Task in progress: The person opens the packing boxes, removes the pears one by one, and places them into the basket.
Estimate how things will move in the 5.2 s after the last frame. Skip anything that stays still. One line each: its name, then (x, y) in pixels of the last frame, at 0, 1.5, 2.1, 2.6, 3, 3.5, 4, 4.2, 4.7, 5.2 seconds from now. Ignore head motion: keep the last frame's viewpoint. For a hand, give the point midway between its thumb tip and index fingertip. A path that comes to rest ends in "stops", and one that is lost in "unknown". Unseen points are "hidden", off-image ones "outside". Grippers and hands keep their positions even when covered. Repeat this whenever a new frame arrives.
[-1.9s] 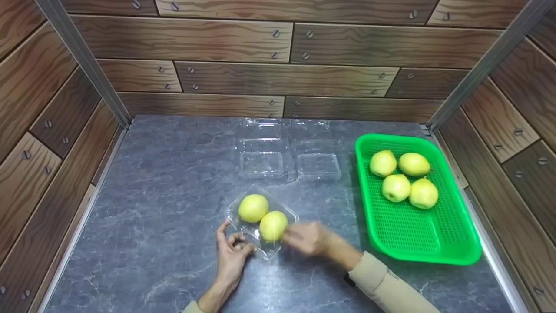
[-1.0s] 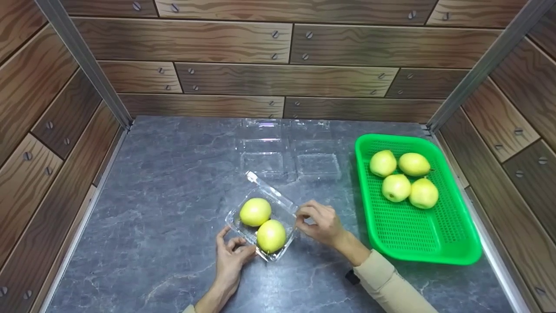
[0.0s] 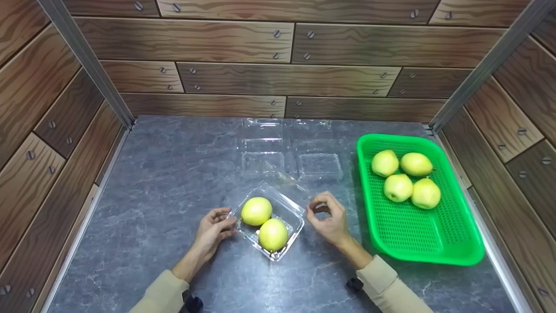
clear plastic clamshell box: (271, 217) (274, 215) (276, 216) (277, 217) (277, 218) (278, 219) (279, 222) (280, 224) (281, 229) (281, 230)
yellow-green pear: (274, 235) (274, 235) (277, 237) (282, 240) (286, 242) (290, 245) (294, 248) (295, 251) (297, 256) (297, 257)
yellow-green pear: (256, 211) (257, 212) (257, 215) (258, 221) (259, 226) (261, 233) (264, 239) (266, 243) (266, 247) (267, 248)
left hand: (243, 218) (252, 209) (251, 215) (253, 223) (255, 231) (257, 239) (260, 245) (261, 248) (262, 252) (261, 253)
right hand: (317, 210) (320, 207) (321, 201) (321, 195) (320, 193) (318, 190) (316, 192) (317, 193) (317, 197) (316, 199)

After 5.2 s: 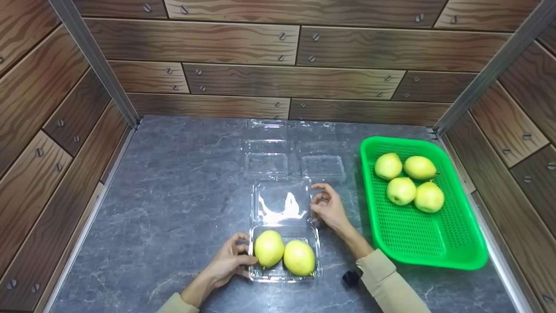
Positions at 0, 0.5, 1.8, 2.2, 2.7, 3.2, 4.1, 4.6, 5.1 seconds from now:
right hand: (319, 201) (319, 205) (318, 205) (316, 210) (307, 226) (299, 247) (301, 262) stops

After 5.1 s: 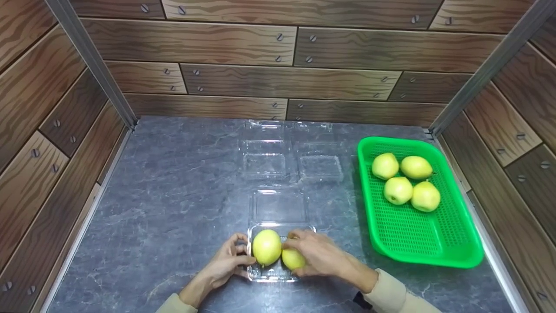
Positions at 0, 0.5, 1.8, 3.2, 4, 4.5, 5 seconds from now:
yellow-green pear: (296, 256) (296, 255) (317, 237) (371, 204) (380, 194) stops
right hand: (295, 262) (296, 262) (317, 245) (369, 210) (378, 199) stops

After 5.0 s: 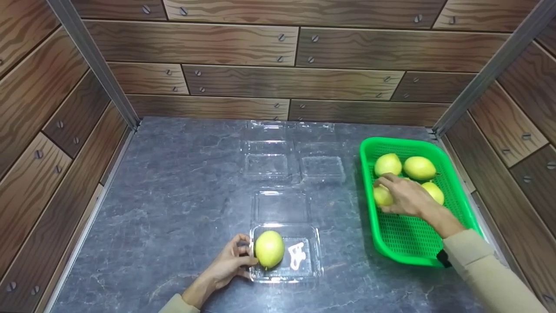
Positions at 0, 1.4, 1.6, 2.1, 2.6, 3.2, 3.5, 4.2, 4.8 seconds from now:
right hand: (381, 200) (378, 189) (376, 188) (355, 198) (334, 215) (310, 239) (300, 247) (284, 254) (281, 257)

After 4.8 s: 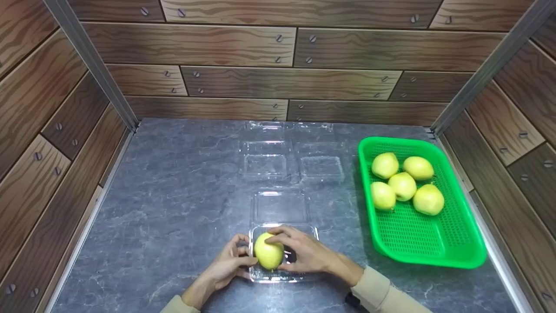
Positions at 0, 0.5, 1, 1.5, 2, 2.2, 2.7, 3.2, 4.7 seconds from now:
yellow-green pear: (269, 250) (269, 254) (270, 254) (280, 247) (290, 244) (296, 242) (314, 234) (340, 230) (403, 210)
right hand: (280, 257) (277, 260) (275, 261) (285, 255) (296, 252) (302, 250) (319, 243) (342, 238) (402, 216)

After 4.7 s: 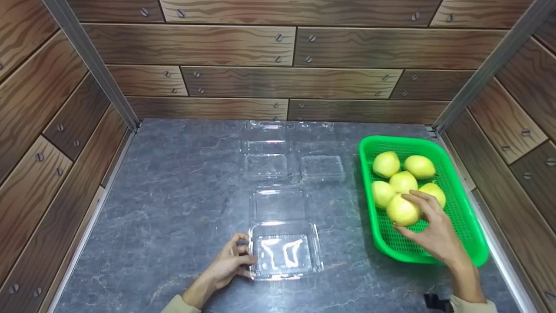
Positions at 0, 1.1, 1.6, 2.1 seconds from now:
yellow-green pear: (404, 210) (409, 217) (411, 220) (410, 221)

